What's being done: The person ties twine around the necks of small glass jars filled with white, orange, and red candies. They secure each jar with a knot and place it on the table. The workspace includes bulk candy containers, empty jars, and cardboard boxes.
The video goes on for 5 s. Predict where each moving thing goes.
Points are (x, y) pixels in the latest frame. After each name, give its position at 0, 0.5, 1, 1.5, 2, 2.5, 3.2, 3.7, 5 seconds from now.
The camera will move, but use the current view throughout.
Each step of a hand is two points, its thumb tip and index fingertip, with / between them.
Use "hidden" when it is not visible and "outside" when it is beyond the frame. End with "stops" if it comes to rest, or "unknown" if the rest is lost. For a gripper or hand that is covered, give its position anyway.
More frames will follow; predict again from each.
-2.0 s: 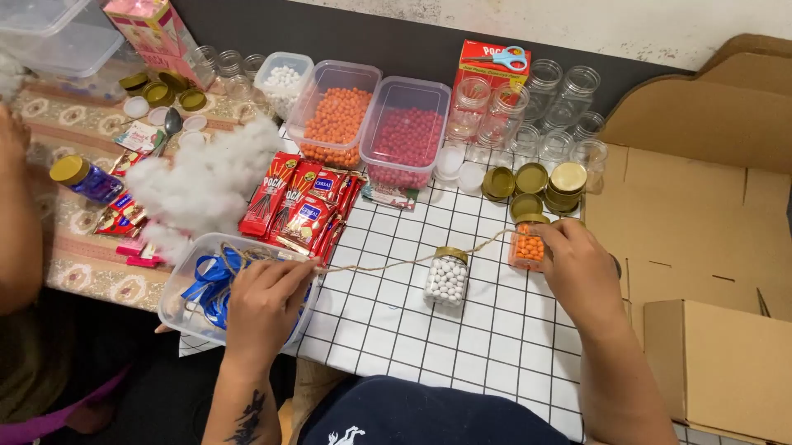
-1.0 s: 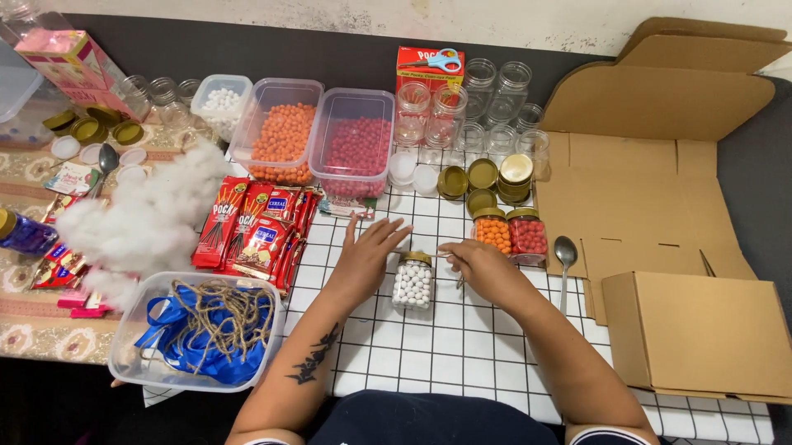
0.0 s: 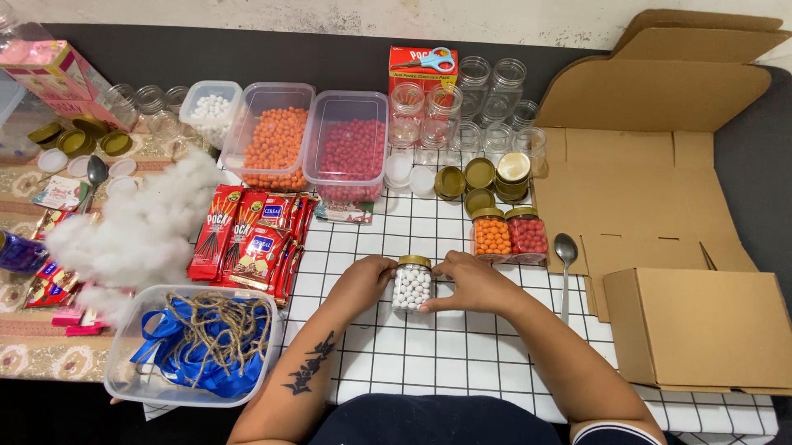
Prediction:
piece of jute twine: (413, 268) (411, 257) (413, 253) (411, 254) (410, 260) (415, 245) (404, 264) (413, 262) (411, 269)
left hand: (391, 271)/(395, 268) (395, 262)/(395, 258) (388, 267)/(408, 241) (412, 268)/(400, 236) (421, 272)/(411, 246) (407, 258)/(402, 238) (406, 261)/(413, 251) (408, 265)/(411, 261) (375, 279)/(395, 279)
right hand: (421, 312)/(438, 275) (429, 295)/(427, 261) (436, 249)/(426, 242) (425, 266)/(416, 242) (423, 262)/(407, 247) (438, 240)/(435, 227) (410, 268)/(409, 244) (421, 265)/(414, 232) (449, 260)/(433, 261)

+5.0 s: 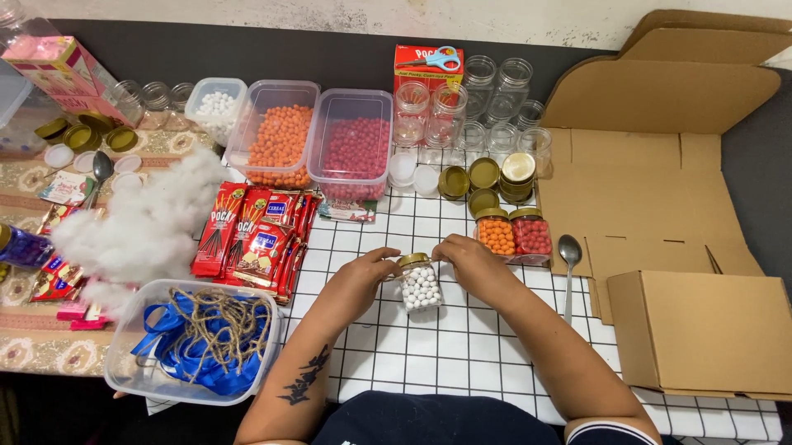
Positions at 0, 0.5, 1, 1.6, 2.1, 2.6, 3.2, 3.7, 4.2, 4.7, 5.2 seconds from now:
left hand: (378, 277)/(398, 278) (398, 279)/(393, 281) (397, 276)/(398, 275) (392, 281)/(394, 255) (410, 256)/(409, 267) (411, 260)/(414, 253) (404, 266)/(412, 251) (409, 265)/(394, 253) (413, 270)/(417, 256) (403, 260)/(395, 254) (410, 269)/(398, 259)
right hand: (453, 259)/(437, 260) (439, 266)/(439, 264) (429, 262)/(428, 264) (427, 255)/(420, 259) (425, 255)/(421, 257) (422, 257)/(417, 254) (417, 265)/(412, 258) (416, 266)/(426, 249) (416, 268)/(421, 251) (409, 272)/(407, 263) (411, 268)/(414, 259)

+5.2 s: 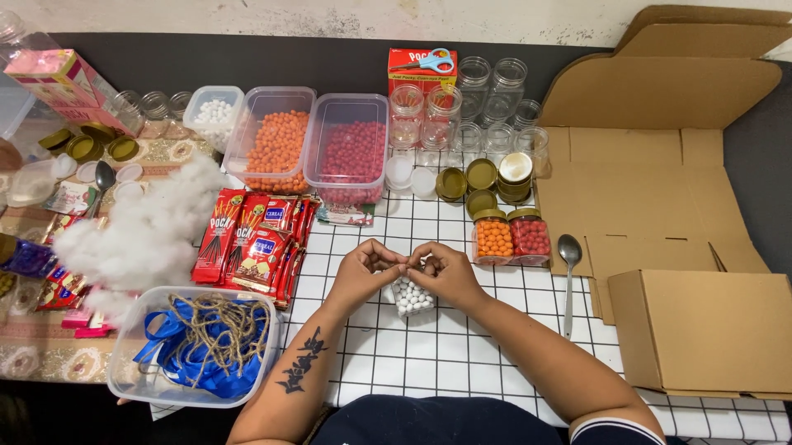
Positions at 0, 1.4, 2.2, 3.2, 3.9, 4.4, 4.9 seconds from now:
left hand: (407, 272)/(395, 262) (408, 268)/(397, 283) (405, 270)/(401, 268) (405, 273)/(397, 272) (398, 276)/(391, 273) stops
right hand: (408, 271)/(411, 261) (415, 259)/(406, 256) (416, 267)/(413, 266) (415, 262)/(417, 262) (426, 264)/(429, 266) (423, 261)/(426, 258) (428, 261)/(432, 262)

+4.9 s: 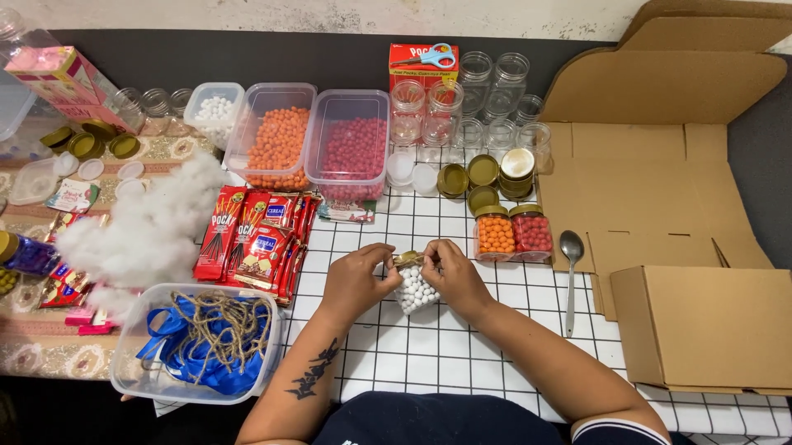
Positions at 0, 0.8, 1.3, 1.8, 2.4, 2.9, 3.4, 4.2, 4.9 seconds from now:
gold-lidded jar of white candies: (415, 282) (406, 277) (406, 278) (408, 280) (403, 278) (398, 282) stops
left hand: (392, 270)/(389, 267) (392, 272)/(398, 249) (386, 269)/(391, 262) (388, 269)/(390, 263) (381, 265)/(390, 264) (381, 269)/(395, 268) (378, 260)/(388, 260) (395, 270)/(390, 256) (397, 271)/(391, 253)
right hand: (428, 258)/(432, 259) (416, 257)/(416, 247) (420, 252)/(419, 254) (426, 250)/(423, 257) (415, 270)/(414, 264) (403, 299)/(400, 283) (401, 311)/(391, 298) (408, 253)/(403, 241) (411, 261)/(411, 258)

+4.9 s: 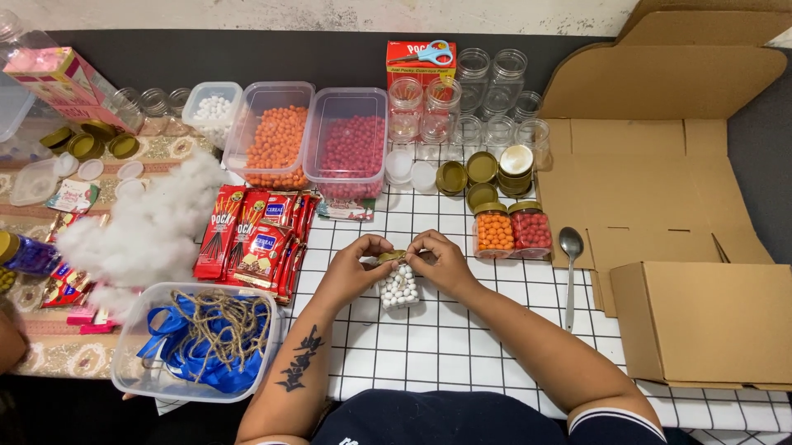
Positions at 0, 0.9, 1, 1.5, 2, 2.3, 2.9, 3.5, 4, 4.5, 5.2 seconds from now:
left hand: (396, 267)/(389, 249) (381, 264)/(381, 253) (382, 262)/(382, 253) (376, 255)/(379, 246) (390, 253)/(380, 240) (390, 255)/(383, 250) (380, 256)/(381, 252) (371, 248)/(376, 244) (383, 254)/(381, 243) stops
right hand: (410, 257)/(410, 254) (399, 274)/(396, 268) (398, 275)/(394, 271) (397, 279)/(391, 274) (414, 245)/(406, 235) (400, 256)/(401, 244) (412, 257)/(415, 256) (413, 254)/(416, 255) (404, 262)/(402, 259) (406, 262)/(400, 259) (388, 293)/(379, 275)

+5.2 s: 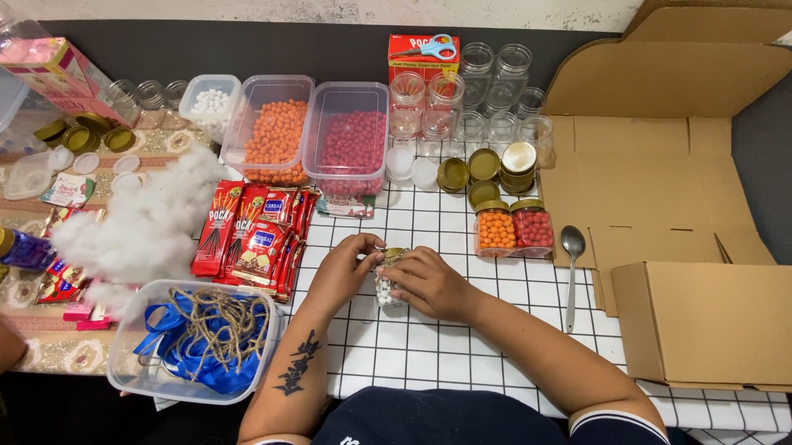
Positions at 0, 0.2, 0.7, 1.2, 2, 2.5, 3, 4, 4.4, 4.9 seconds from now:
gold-lidded jar of white candies: (391, 278) (391, 278) (394, 275) (394, 277) (394, 277) (408, 265) (437, 231) (439, 220) stops
piece of jute twine: (386, 261) (386, 261) (389, 260) (388, 257) (387, 260) (401, 249) (433, 212) (436, 203) stops
gold-lidded jar of orange candies: (495, 227) (495, 227) (495, 227) (495, 227) (495, 227) (495, 227) (495, 227) (487, 233) (480, 265) (447, 311)
left hand: (380, 255)/(381, 245) (379, 254)/(380, 245) (376, 252)/(380, 244) (388, 264)/(383, 245) (373, 235)/(383, 231) (363, 230)/(375, 226) (374, 233)/(371, 227) (375, 235)/(371, 233) stops
right hand: (389, 292)/(381, 274) (387, 311)/(379, 284) (388, 308)/(379, 289) (389, 310)/(383, 291) (402, 283)/(406, 236) (421, 294)/(407, 224) (441, 255)/(432, 207) (478, 261)/(484, 204) (471, 292)/(488, 241) (443, 343)/(443, 295)

